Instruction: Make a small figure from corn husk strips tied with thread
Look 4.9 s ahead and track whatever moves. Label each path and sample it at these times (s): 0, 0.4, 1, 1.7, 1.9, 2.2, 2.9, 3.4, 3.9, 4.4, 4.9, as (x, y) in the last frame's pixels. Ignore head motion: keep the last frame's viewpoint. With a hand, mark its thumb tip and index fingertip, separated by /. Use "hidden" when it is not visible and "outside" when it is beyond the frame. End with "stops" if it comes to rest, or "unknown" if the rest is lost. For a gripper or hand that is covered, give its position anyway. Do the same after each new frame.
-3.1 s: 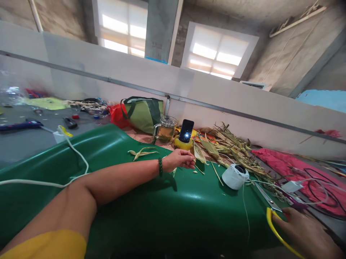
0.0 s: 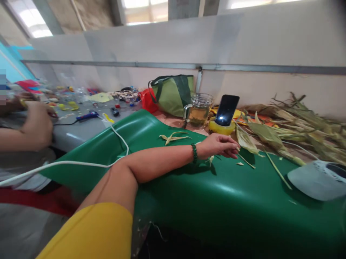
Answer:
corn husk figure: (210, 160) (210, 160) (210, 160) (225, 150) (231, 137) (238, 136) (233, 130) (238, 131) (239, 130) (236, 129) (235, 131)
left hand: (240, 146)/(239, 148) (240, 136)/(237, 139) (234, 132)/(227, 132) (218, 155)/(210, 154) (227, 146)/(220, 146) (238, 145)/(228, 144) (235, 138)/(233, 137) (238, 137)/(230, 137) (243, 134)/(228, 139) (235, 130)/(230, 133) (236, 134)/(230, 133)

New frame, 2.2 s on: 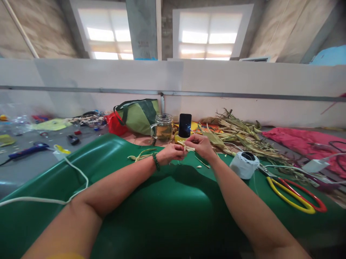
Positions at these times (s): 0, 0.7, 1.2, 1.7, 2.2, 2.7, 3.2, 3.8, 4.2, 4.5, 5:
left hand: (191, 153)/(186, 153) (189, 148)/(189, 147) (189, 147)/(186, 148) (190, 145)/(185, 150) (186, 142)/(186, 144) (187, 145)/(186, 145) (185, 145)/(184, 145) (187, 146)/(185, 146) (187, 144)/(185, 144) (186, 144)/(185, 144) (186, 150)/(185, 149)
right hand: (185, 142)/(187, 143) (185, 142)/(187, 144) (189, 139)/(192, 138) (186, 141)/(185, 140) (186, 141)/(185, 139) (185, 143)/(189, 137) (185, 143)/(185, 144) (185, 143)/(186, 146) (185, 145)/(186, 143) (185, 145)/(186, 144) (184, 146)/(185, 148)

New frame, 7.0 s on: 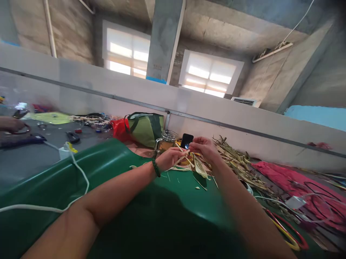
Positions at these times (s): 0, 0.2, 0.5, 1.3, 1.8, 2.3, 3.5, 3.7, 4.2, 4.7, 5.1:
strand of white thread: (190, 151) (190, 148) (188, 154) (185, 158) (185, 156) (187, 156) (185, 154) stops
left hand: (187, 155)/(186, 153) (183, 151)/(183, 150) (183, 157)/(183, 154) (177, 154)/(179, 153) (181, 157)/(181, 155) (184, 161)/(182, 158) (185, 155)/(182, 153) (184, 154)/(179, 152) (187, 157)/(183, 155) (184, 155)/(182, 154) (184, 158)/(182, 156)
right hand: (187, 144)/(194, 141) (189, 144)/(194, 144) (186, 152)/(189, 151) (184, 158)/(186, 161) (185, 159)/(184, 162) (183, 157)/(185, 161) (184, 155)/(183, 158) (183, 158)/(181, 162) (184, 154)/(183, 158) stops

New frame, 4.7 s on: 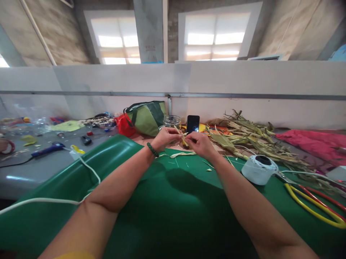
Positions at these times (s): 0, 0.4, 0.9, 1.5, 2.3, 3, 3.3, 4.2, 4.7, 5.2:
corn husk figure: (182, 137) (183, 138) (185, 139) (181, 136) (183, 134) (188, 142) (188, 153) (189, 168) (186, 163) (182, 171)
strand of white thread: (185, 137) (186, 138) (188, 137) (184, 137) (186, 132) (191, 140) (193, 145) (187, 144) (188, 149) (188, 146)
left hand: (186, 139)/(184, 138) (186, 142)/(184, 140) (187, 142)/(186, 141) (187, 138)/(184, 138) (186, 132)/(183, 132) (186, 139)/(187, 141) (193, 144)/(190, 148) (192, 158)/(190, 156) (190, 152)/(187, 151) (191, 165)/(188, 163)
right hand: (186, 139)/(186, 142) (187, 137)/(186, 142) (188, 139)/(187, 143) (186, 140)/(185, 144) (187, 136)/(184, 138) (191, 143)/(192, 147) (193, 149)/(196, 152) (190, 139)/(187, 142) (187, 148)/(190, 151) (192, 141)/(190, 136)

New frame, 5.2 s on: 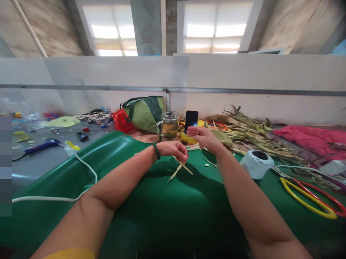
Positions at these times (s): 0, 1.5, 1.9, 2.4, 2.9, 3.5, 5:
corn husk figure: (180, 167) (183, 166) (185, 157) (185, 155) (185, 150) (186, 150) (182, 151)
left hand: (189, 161)/(186, 159) (190, 158)/(189, 157) (190, 146)/(187, 147) (190, 144)/(187, 144) (189, 142)/(185, 140) (188, 141)/(183, 138) (186, 140)/(185, 141)
right hand: (190, 137)/(188, 132) (184, 141)/(185, 139) (190, 140)/(192, 145) (190, 141)/(191, 143) (187, 140)/(192, 144) (185, 146)/(188, 142) (193, 136)/(193, 127)

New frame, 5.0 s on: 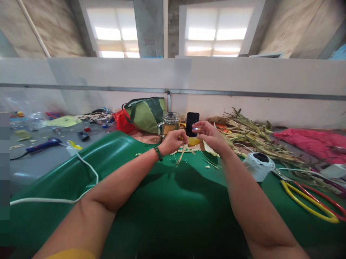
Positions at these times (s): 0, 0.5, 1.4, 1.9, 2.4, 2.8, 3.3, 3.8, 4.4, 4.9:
corn husk figure: (183, 153) (183, 149) (184, 147) (183, 145) (183, 146) (185, 137) (186, 136) (187, 143) stops
left hand: (187, 141)/(186, 142) (190, 139)/(185, 139) (186, 135)/(185, 139) (186, 135)/(184, 139) (186, 136)/(185, 140) (186, 138)/(181, 137) (183, 134)/(176, 133) (186, 138)/(185, 137) (190, 138)/(183, 144) (188, 138)/(180, 142)
right hand: (194, 137)/(194, 128) (191, 140)/(188, 129) (189, 136)/(190, 138) (191, 136)/(191, 139) (187, 137)/(192, 141) (187, 141)/(192, 143) (189, 142)/(193, 145) (192, 138)/(195, 141) (195, 130)/(196, 133) (189, 127)/(196, 134)

